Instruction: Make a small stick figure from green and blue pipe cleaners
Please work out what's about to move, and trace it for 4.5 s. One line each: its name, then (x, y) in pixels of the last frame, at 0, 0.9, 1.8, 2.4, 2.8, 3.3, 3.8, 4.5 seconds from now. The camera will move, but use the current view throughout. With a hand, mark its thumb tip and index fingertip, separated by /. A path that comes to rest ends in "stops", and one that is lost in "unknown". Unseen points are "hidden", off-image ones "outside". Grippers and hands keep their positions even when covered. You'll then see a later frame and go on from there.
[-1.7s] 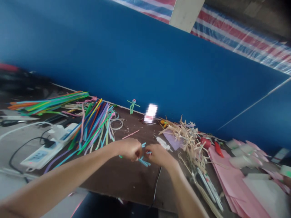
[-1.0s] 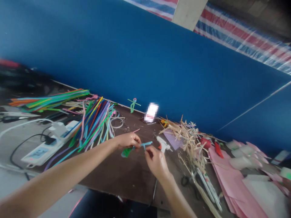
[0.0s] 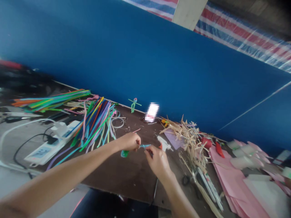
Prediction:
blue and green pipe cleaner figure: (135, 148) (140, 145) (148, 147) (143, 144) (139, 147) (144, 149) (138, 142) (141, 146)
left hand: (139, 147)/(139, 149) (147, 147)/(146, 147) (149, 151)/(147, 152) (143, 147)/(141, 151) (148, 144)/(146, 148) (143, 151)/(143, 153) (147, 138)/(145, 142) (142, 148)/(140, 152)
right hand: (148, 151)/(145, 151) (148, 146)/(148, 146) (149, 153)/(149, 158) (151, 150)/(147, 151) (152, 150)/(148, 148) (151, 147)/(150, 149) (152, 144)/(148, 142) (150, 148)/(148, 149)

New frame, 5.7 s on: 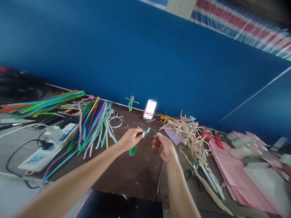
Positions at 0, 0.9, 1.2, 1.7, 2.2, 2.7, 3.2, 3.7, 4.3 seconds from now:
blue and green pipe cleaner figure: (139, 139) (142, 142) (142, 143) (142, 144) (140, 146) (138, 146) (137, 143) stops
right hand: (159, 135)/(154, 138) (147, 132)/(146, 133) (147, 132)/(146, 132) (149, 131)/(148, 132) (147, 134)/(145, 134) (147, 134)/(143, 134) (150, 132)/(146, 135) (147, 135)/(146, 139) (148, 134)/(147, 138)

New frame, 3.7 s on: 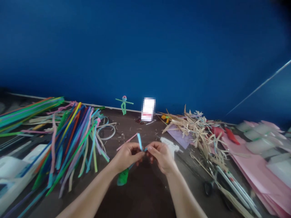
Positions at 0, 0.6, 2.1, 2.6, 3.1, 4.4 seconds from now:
blue and green pipe cleaner figure: (135, 160) (137, 159) (129, 154) (132, 154) (135, 155) (142, 146)
left hand: (146, 153)/(143, 157) (146, 154)/(144, 157) (137, 142)/(137, 143) (139, 144)/(140, 147) (141, 144)/(141, 147) (143, 149)/(146, 147)
right hand: (147, 147)/(147, 151) (149, 145)/(148, 149) (151, 144)/(151, 153) (152, 143)/(149, 148) (155, 143)/(152, 139) (148, 147)/(147, 148)

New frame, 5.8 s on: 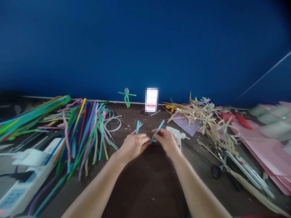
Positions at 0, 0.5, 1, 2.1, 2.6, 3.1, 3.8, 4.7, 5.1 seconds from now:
blue and green pipe cleaner figure: (151, 140) (147, 137) (144, 139) (152, 142) (148, 138) (148, 135) stops
left hand: (150, 143)/(150, 142) (146, 140)/(146, 141) (148, 133)/(148, 138) (152, 144)/(150, 146) (145, 139)/(147, 141) (146, 136)/(148, 137) (149, 138)/(151, 138) stops
right hand: (154, 135)/(153, 131) (153, 137)/(149, 136) (154, 134)/(152, 134) (152, 135)/(156, 141) (153, 139)/(148, 138) (154, 137)/(149, 137) (156, 136)/(155, 133) (154, 134)/(153, 140) (153, 136)/(153, 137)

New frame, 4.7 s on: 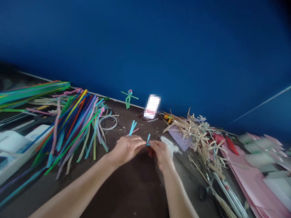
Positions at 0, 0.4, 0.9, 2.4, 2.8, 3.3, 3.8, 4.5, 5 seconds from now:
right hand: (149, 141)/(147, 147) (148, 144)/(148, 145) (148, 146)/(147, 145) (147, 145)/(146, 147) (148, 143)/(147, 146) (148, 145)/(148, 146) (150, 142)/(147, 141) (146, 145)/(146, 147) (146, 146)/(145, 145)

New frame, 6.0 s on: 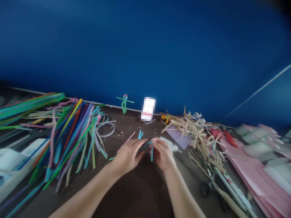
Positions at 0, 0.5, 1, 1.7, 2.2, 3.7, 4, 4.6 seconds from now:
blue and green pipe cleaner figure: (146, 145) (144, 144) (134, 144) (142, 140) (139, 142) (139, 149) (140, 149) (139, 151)
left hand: (144, 151)/(149, 141) (144, 148)/(146, 145) (136, 139)/(137, 137) (133, 134)/(129, 127) (138, 140)/(140, 136) (143, 150)/(147, 147) (144, 149)/(146, 150) (142, 148)/(143, 150)
right hand: (153, 141)/(153, 142) (148, 144)/(148, 143) (159, 143)/(154, 141) (148, 142)/(147, 144) (136, 156)/(132, 153) (146, 148)/(144, 145) (146, 149)/(145, 147) (147, 149)/(144, 150)

